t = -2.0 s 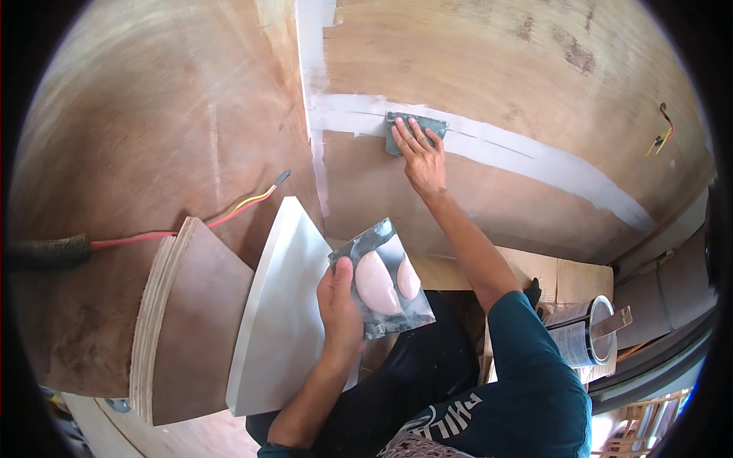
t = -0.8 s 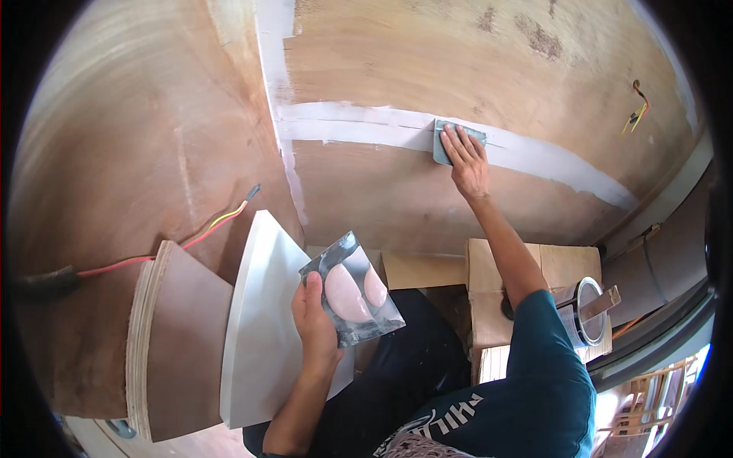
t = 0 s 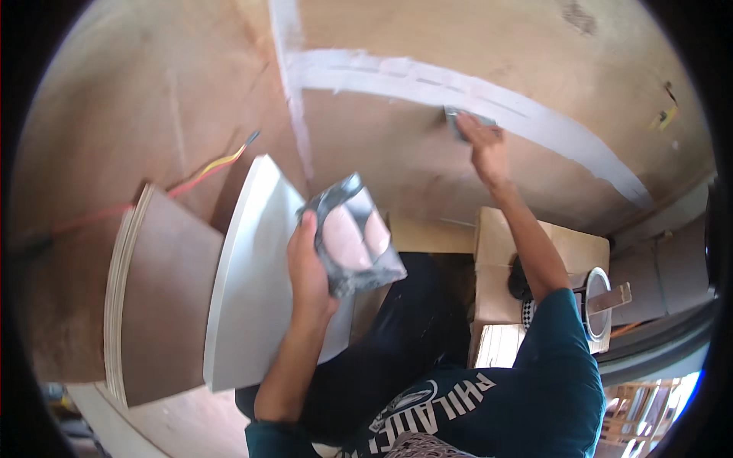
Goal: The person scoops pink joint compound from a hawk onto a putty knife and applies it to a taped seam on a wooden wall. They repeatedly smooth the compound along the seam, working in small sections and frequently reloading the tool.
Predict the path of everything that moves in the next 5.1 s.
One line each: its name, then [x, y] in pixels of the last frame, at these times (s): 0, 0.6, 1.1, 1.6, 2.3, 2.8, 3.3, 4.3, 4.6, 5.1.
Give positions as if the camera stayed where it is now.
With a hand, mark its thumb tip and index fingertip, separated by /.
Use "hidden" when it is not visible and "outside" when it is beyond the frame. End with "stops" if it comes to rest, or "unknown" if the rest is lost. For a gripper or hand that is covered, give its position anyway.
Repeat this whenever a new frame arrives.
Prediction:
flat metal putty scraper: [470, 125] [440, 189] [479, 119] [463, 129] [512, 124] [509, 140] [531, 147] [361, 102] [338, 73] [344, 104]
left hand: [308, 213]/[332, 205] [308, 210]/[336, 209] [312, 209]/[338, 209] [310, 213]/[335, 213] [313, 214]/[336, 212] [306, 213]/[333, 206] [305, 221]/[330, 215] [310, 220]/[339, 217] stops
right hand: [484, 139]/[469, 120] [450, 198]/[438, 192] [484, 133]/[470, 111] [468, 142]/[452, 120] [517, 136]/[507, 115] [519, 161]/[517, 141] [540, 162]/[539, 144] [363, 119]/[344, 98] [340, 91]/[321, 69] [348, 121]/[328, 101]

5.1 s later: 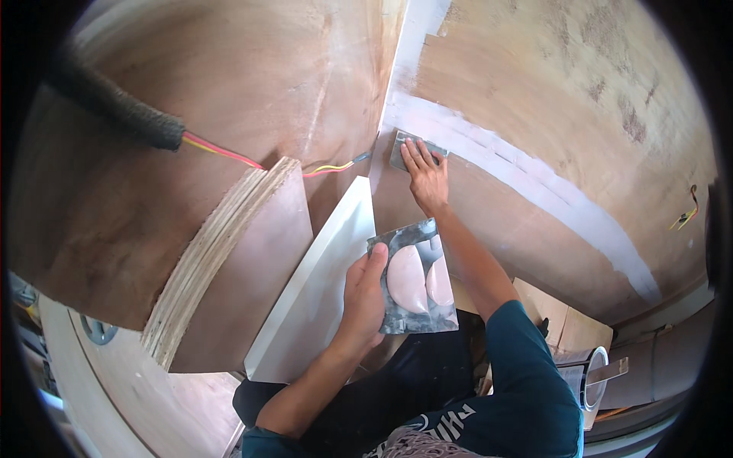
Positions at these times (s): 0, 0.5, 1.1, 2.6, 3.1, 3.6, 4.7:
metal plate with pink compound: [413, 278] [417, 279] [415, 281] [412, 278] [421, 278] [418, 281] [421, 292]
flat metal putty scraper: [418, 153] [423, 120] [438, 140] [456, 174] [463, 175] [474, 158] [460, 167]
left hand: [379, 245]/[404, 253] [388, 247]/[413, 255] [383, 249]/[406, 261] [380, 245]/[401, 250] [390, 248]/[411, 253] [390, 250]/[409, 254] [397, 264]/[414, 267]
right hand: [417, 170]/[406, 147] [424, 136]/[409, 112] [443, 157]/[428, 132] [459, 189]/[446, 166] [465, 185]/[452, 166] [478, 174]/[466, 150] [464, 179]/[450, 157]

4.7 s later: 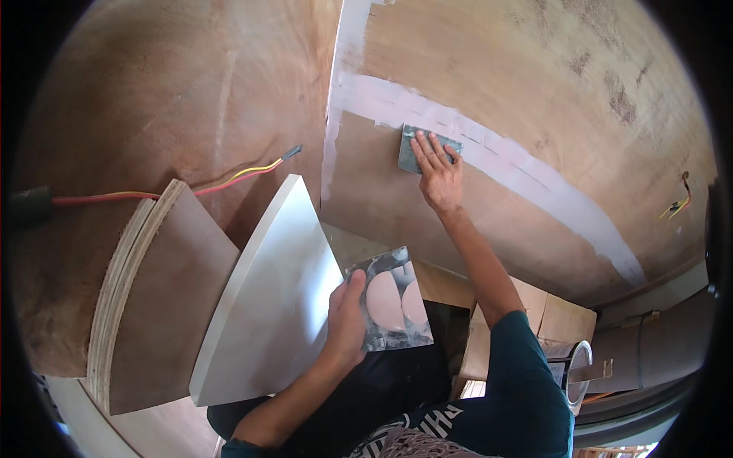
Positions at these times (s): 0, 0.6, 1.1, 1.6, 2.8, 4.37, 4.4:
metal plate with pink compound: [389, 300] [387, 298] [388, 295] [390, 295] [355, 253] [387, 304] [382, 303]
flat metal putty scraper: [428, 151] [460, 148] [461, 183] [472, 166] [459, 262] [421, 299] [421, 294]
left hand: [359, 271]/[379, 272] [355, 267]/[379, 268] [355, 261]/[378, 262] [359, 263]/[383, 266] [310, 255]/[330, 229] [358, 268]/[371, 267] [357, 270]/[370, 270]
right hand: [432, 164]/[416, 140] [463, 159]/[450, 135] [464, 196]/[452, 173] [474, 176]/[462, 156] [470, 266]/[466, 249] [436, 319]/[416, 298] [440, 316]/[418, 292]

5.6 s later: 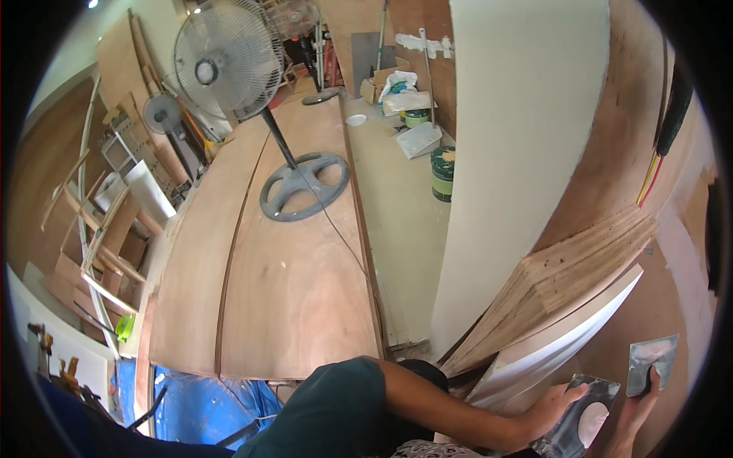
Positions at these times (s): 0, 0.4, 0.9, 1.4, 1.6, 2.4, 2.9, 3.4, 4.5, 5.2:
metal plate with pink compound: [578, 419] [586, 378] [599, 376] [607, 364] [624, 352] [666, 318] [662, 313] [577, 404] [561, 404] [560, 403]
flat metal putty scraper: [652, 365] [661, 367] [638, 391] [653, 390] [663, 383] [661, 390] [652, 371] [617, 321] [548, 315] [554, 312]
left hand: [586, 381]/[590, 391] [590, 338]/[599, 349] [610, 338]/[612, 344] [614, 329]/[618, 342] [616, 322]/[624, 329] [665, 313]/[666, 295] [656, 323]/[655, 295] [581, 377]/[585, 385] [565, 375]/[561, 392] [562, 375]/[560, 392]
right hand: [656, 370]/[651, 359] [655, 384]/[665, 353] [627, 419]/[628, 403] [638, 416]/[645, 396] [658, 397]/[669, 389] [662, 394]/[670, 377] [655, 373]/[659, 355] [609, 325]/[610, 318] [543, 312]/[542, 312] [552, 306]/[550, 305]

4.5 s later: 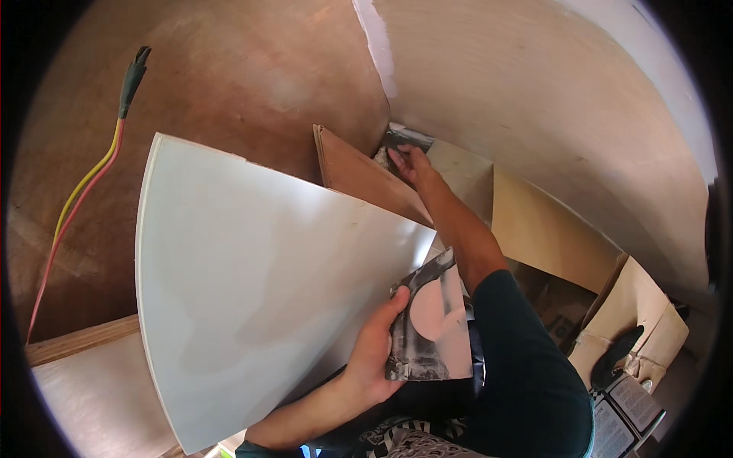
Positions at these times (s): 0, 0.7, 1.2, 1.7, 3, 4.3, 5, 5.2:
flat metal putty scraper: [408, 142] [410, 134] [412, 114] [408, 89] [429, 147] [419, 117] [424, 81] [425, 68]
right hand: [398, 145]/[399, 144] [401, 131]/[400, 132] [400, 113]/[401, 113] [408, 86]/[407, 84] [422, 149]/[423, 146] [405, 115]/[408, 115] [410, 78]/[416, 76] [412, 63]/[418, 62]

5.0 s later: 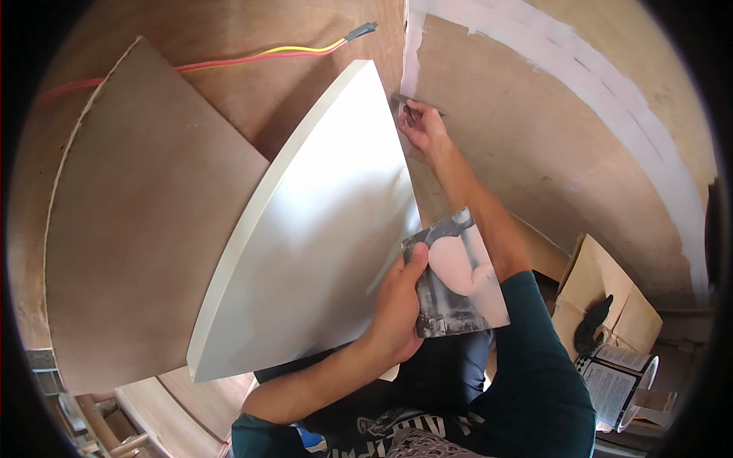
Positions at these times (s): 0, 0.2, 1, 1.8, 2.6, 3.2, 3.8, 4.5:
metal plate with pink compound: [456, 276] [454, 275] [454, 268] [447, 257] [447, 258] [477, 180] [489, 100] [416, 131]
flat metal putty scraper: [418, 106] [423, 95] [434, 19] [516, 41] [515, 259] [601, 176] [595, 206] [541, 132]
left hand: [420, 244]/[442, 245] [418, 243]/[443, 246] [415, 236]/[440, 230] [413, 220]/[435, 212] [427, 214]/[452, 225] [400, 137]/[450, 133] [427, 74]/[430, 43] [269, 313]/[315, 118]
right hand: [407, 103]/[411, 102] [414, 89]/[418, 89] [434, 11]/[434, 13] [515, 53]/[508, 49] [531, 276]/[499, 267] [596, 210]/[604, 170] [605, 204]/[611, 168] [532, 155]/[530, 129]

